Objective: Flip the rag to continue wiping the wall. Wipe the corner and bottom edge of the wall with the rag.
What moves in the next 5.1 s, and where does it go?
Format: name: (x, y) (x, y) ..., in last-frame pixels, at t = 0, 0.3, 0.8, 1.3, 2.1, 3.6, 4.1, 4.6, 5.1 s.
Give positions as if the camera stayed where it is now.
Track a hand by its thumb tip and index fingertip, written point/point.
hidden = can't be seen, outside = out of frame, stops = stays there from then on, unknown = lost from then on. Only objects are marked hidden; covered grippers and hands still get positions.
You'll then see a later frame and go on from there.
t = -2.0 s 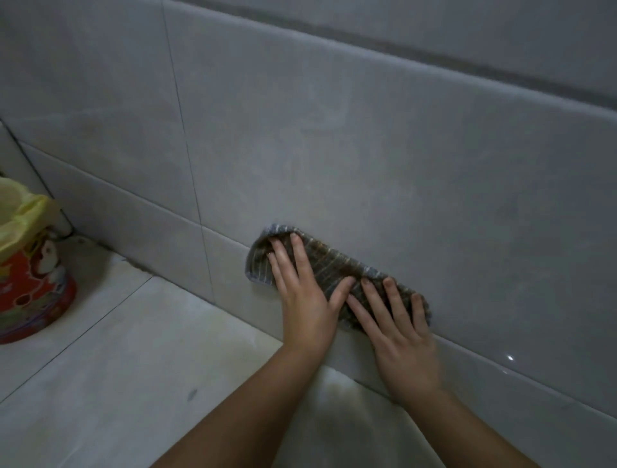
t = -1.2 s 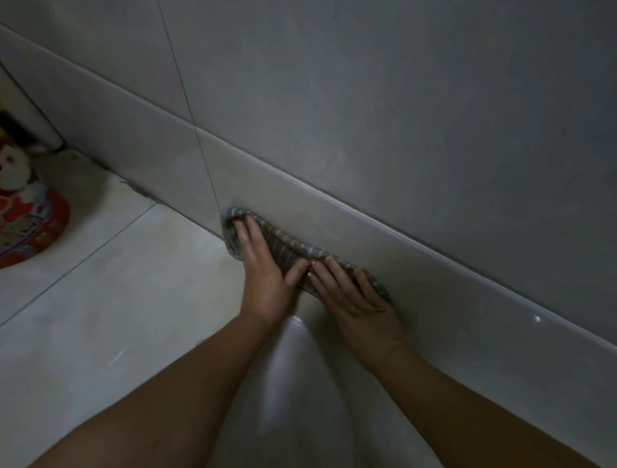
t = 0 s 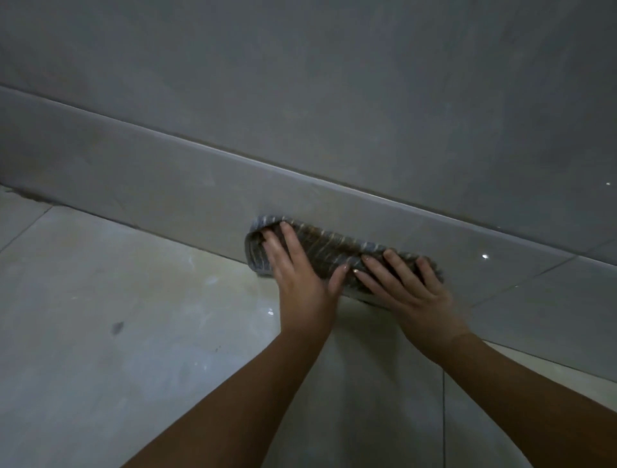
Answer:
brown striped rag: (339, 257) (353, 276) (438, 253) (431, 257) (420, 272) (418, 257) (412, 303) (502, 274) (502, 311)
left hand: (350, 262)/(284, 223) (365, 281)/(298, 241) (440, 250)/(352, 203) (454, 236)/(391, 216) (387, 268)/(386, 246) (380, 229)/(395, 235) (386, 289)/(392, 284) (446, 246)/(466, 246) (479, 285)/(482, 294)
right hand: (398, 290)/(365, 265) (416, 312)/(382, 282) (500, 302)/(474, 252) (443, 323)/(458, 248) (462, 299)/(473, 274) (487, 261)/(465, 254) (443, 311)/(437, 305) (586, 285)/(568, 268) (546, 316)/(529, 306)

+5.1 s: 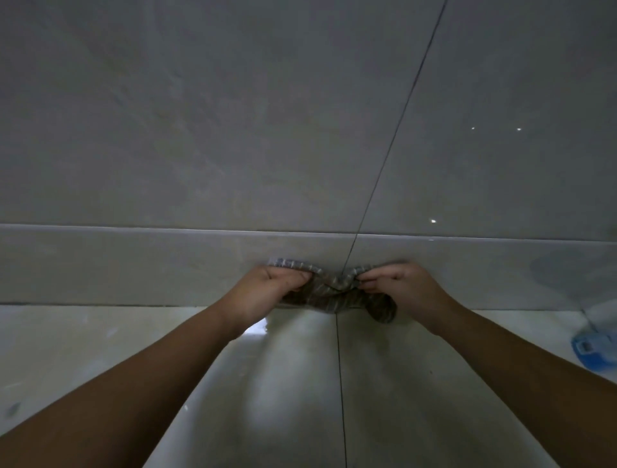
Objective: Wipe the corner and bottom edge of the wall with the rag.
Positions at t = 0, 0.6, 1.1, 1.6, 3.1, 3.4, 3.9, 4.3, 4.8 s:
brown striped rag: (335, 290) (372, 277) (376, 284) (369, 276) (483, 279) (494, 290) (541, 287) outside (613, 282)
left hand: (306, 275)/(315, 281) (343, 257)/(352, 262) (347, 266)/(355, 271) (340, 260)/(350, 261) (463, 272)/(472, 270) (479, 284)/(487, 276) (533, 287)/(534, 276) outside (602, 292)/(616, 271)
right hand: (375, 282)/(358, 278) (424, 266)/(406, 263) (429, 271)/(413, 270) (414, 268)/(395, 266) (521, 277)/(502, 277) (533, 288)/(517, 287) (571, 287)/(575, 290) outside outside

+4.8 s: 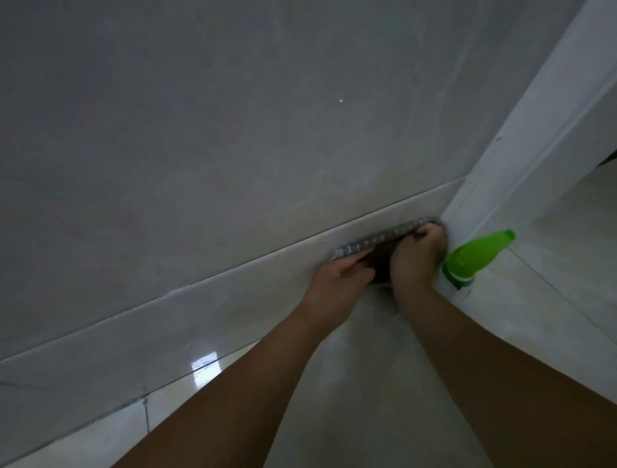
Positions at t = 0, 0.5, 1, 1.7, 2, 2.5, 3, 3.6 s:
brown striped rag: (382, 251) (362, 281) (298, 318) (185, 373) (123, 406) (39, 451) outside outside
left hand: (366, 272)/(372, 244) (348, 292)/(354, 273) (272, 332)/(280, 319) (138, 389)/(151, 381) (69, 421)/(84, 418) outside outside (12, 467)/(97, 433)
right hand: (413, 237)/(415, 232) (377, 271)/(382, 268) (311, 305)/(332, 295) (201, 355)/(234, 342) (146, 384)/(190, 363) (66, 429)/(108, 400) outside (50, 459)/(50, 436)

